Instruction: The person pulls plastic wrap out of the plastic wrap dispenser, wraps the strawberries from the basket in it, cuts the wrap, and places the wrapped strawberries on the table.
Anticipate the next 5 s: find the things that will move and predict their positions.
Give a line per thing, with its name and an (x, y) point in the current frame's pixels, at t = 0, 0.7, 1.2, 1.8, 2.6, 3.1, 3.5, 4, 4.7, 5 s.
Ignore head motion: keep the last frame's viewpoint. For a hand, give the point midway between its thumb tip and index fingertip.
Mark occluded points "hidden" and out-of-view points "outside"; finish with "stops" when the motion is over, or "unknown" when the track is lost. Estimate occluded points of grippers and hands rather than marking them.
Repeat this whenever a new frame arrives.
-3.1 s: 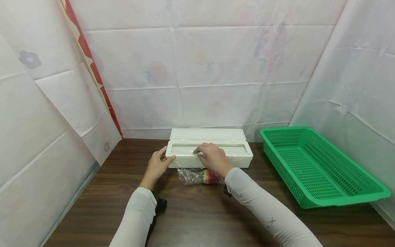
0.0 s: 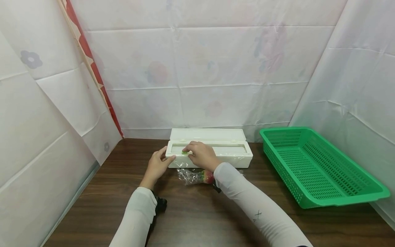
small green slide cutter: (185, 153) (180, 152) (179, 153) (179, 153) (175, 153) (174, 153) (172, 153) (170, 153) stops
right hand: (180, 154) (179, 154) (177, 153) (173, 155) (172, 154) (172, 154) (171, 154) (169, 154) (183, 150) (192, 150)

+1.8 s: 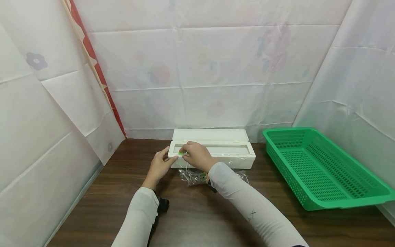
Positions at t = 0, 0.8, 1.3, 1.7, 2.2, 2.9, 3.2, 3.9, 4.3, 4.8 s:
small green slide cutter: (181, 153) (178, 153) (177, 153) (175, 153) (172, 153) stops
clear plastic wrap sheet: (201, 177) (201, 177) (201, 177) (201, 177) (201, 177) (201, 177) (201, 177) (201, 177) (212, 176) (212, 175)
left hand: (168, 151) (168, 151) (168, 151) (168, 151) (167, 151) (165, 149) (175, 148) (198, 172) (201, 174) (201, 177)
right hand: (176, 156) (174, 154) (174, 155) (173, 154) (171, 154) (185, 150) (194, 150) (209, 166) (214, 175) (213, 178)

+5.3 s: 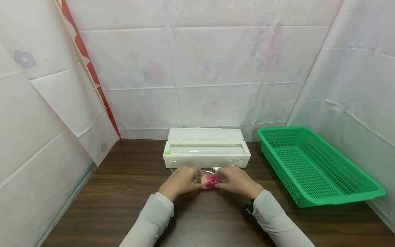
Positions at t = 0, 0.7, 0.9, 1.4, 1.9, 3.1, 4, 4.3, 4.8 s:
red strawberry: (209, 181) (209, 191) (209, 191) (209, 191) (209, 189) stops
clear plastic wrap sheet: (208, 177) (209, 185) stops
left hand: (198, 183) (196, 192) (196, 192) (196, 191) (198, 187) (199, 188) (200, 181) stops
right hand: (210, 183) (212, 192) (210, 193) (207, 192) (206, 189) stops

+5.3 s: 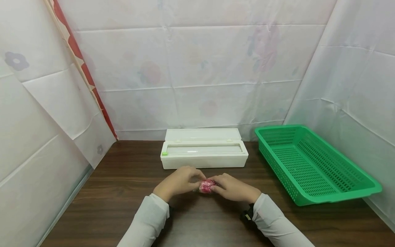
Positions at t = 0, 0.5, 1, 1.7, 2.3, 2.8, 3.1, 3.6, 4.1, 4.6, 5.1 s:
red strawberry: (207, 187) (207, 184) (208, 184) (209, 178) (209, 174) (210, 172) (210, 171) (212, 164) (214, 161) stops
clear plastic wrap sheet: (207, 186) (207, 183) (208, 183) (209, 178) (209, 174) (210, 172) (210, 171) (211, 164) (212, 162) stops
left hand: (198, 183) (198, 184) (198, 183) (202, 179) (202, 176) (204, 173) (205, 172) (205, 166) (207, 163) (208, 163) (210, 164)
right hand: (203, 185) (203, 182) (205, 184) (206, 177) (208, 174) (206, 173) (212, 171) (214, 162) (210, 160) (204, 170) (202, 180)

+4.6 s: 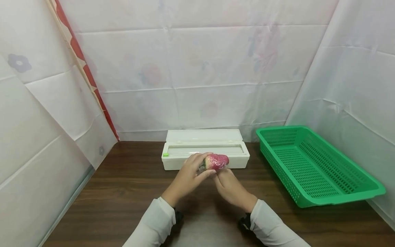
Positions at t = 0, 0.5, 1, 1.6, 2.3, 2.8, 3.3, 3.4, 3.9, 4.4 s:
right hand: (205, 171) (203, 181) (206, 173) (218, 155) (215, 162) (214, 165) (210, 169) (209, 169) (209, 170) (206, 169)

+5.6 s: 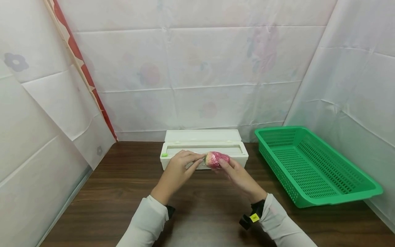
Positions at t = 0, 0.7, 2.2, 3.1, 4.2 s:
red strawberry: (216, 160) (217, 160) (211, 163) (211, 166) (208, 169)
clear plastic wrap sheet: (214, 161) (213, 161) (210, 163) (211, 166) (208, 169)
right hand: (211, 159) (213, 157) (211, 162) (206, 165) (203, 167)

